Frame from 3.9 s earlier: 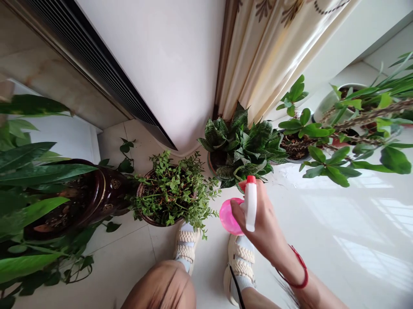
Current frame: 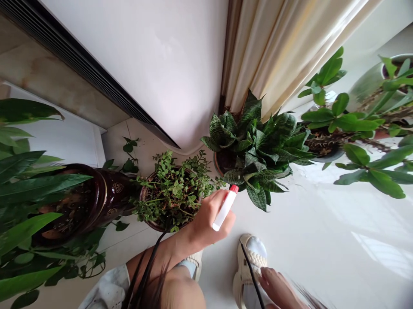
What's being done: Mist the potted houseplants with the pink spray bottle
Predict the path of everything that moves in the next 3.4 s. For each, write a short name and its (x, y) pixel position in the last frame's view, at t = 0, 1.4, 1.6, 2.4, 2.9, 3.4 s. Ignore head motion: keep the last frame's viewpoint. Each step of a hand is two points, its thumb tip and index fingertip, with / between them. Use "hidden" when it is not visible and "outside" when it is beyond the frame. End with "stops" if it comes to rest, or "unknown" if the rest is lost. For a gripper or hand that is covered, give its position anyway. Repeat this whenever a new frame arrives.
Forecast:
pink spray bottle: (218, 219) (206, 177) (209, 179) (218, 205) (218, 214) (213, 216)
left hand: (226, 209)/(234, 206) (233, 174)/(235, 176) (234, 173)/(236, 176) (229, 188)/(234, 183) (229, 194)/(234, 191) (219, 196)/(224, 192)
right hand: (260, 276)/(264, 283) (257, 258)/(258, 265) stops

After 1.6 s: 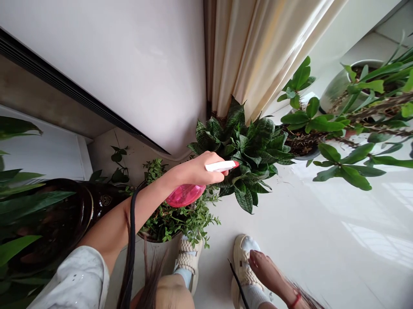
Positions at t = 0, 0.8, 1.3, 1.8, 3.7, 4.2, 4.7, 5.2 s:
pink spray bottle: (195, 186) (205, 212) (205, 220) (201, 222) (218, 261) (224, 254) (232, 247) (254, 246)
potted snake plant: (239, 154) (239, 154) (239, 154) (239, 154) (250, 173) (254, 173) (256, 171) (257, 169)
left hand: (218, 179)/(221, 181) (215, 194)/(220, 188) (216, 200)/(221, 196) (207, 202)/(212, 197) (233, 242)/(244, 233) (234, 236)/(244, 230) (240, 236)/(249, 233) (265, 237)/(272, 232)
right hand: (251, 258)/(252, 266) (250, 261)/(252, 267) (252, 258)/(251, 267) (250, 259)/(250, 267) (278, 184)/(282, 180) (251, 211)/(247, 204) unknown

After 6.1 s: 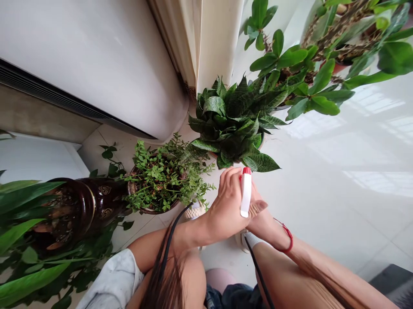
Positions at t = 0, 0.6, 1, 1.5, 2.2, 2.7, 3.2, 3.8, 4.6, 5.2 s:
pink spray bottle: (241, 204) (237, 211) (238, 213) (242, 213) (247, 214) (255, 219) (259, 217) (261, 218) (266, 223) (293, 215)
left hand: (264, 202)/(251, 174) (245, 240)/(239, 187) (245, 241)/(241, 203) (247, 240)/(246, 202) (254, 243)/(249, 201) (267, 251)/(259, 206) (271, 244)/(262, 211) (268, 240)/(263, 204) (277, 243)/(277, 215) (257, 237)/(258, 220)
right hand: (227, 197)/(227, 184) (232, 198)/(235, 196) (233, 198)/(239, 200) (236, 201)/(242, 201) (244, 201)/(245, 198) (250, 202)/(251, 200) (251, 203)/(254, 200) (257, 200)/(258, 202) (259, 208)/(259, 207) (282, 202)/(281, 203)

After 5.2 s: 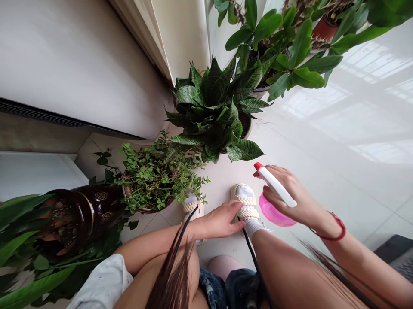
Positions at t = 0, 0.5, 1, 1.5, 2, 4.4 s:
pink spray bottle: (277, 201) (273, 213) (238, 205) (219, 206) (219, 206) (201, 191)
left hand: (247, 226)/(250, 208) (246, 227)/(248, 213) (240, 231)/(242, 200) (207, 199)/(224, 201) (207, 199)/(224, 202) (186, 188)/(208, 185)
right hand: (267, 189)/(265, 190) (263, 191)/(263, 193) (233, 197)/(225, 189) (209, 195)/(215, 193) (212, 198)/(214, 188) (180, 186)/(195, 173)

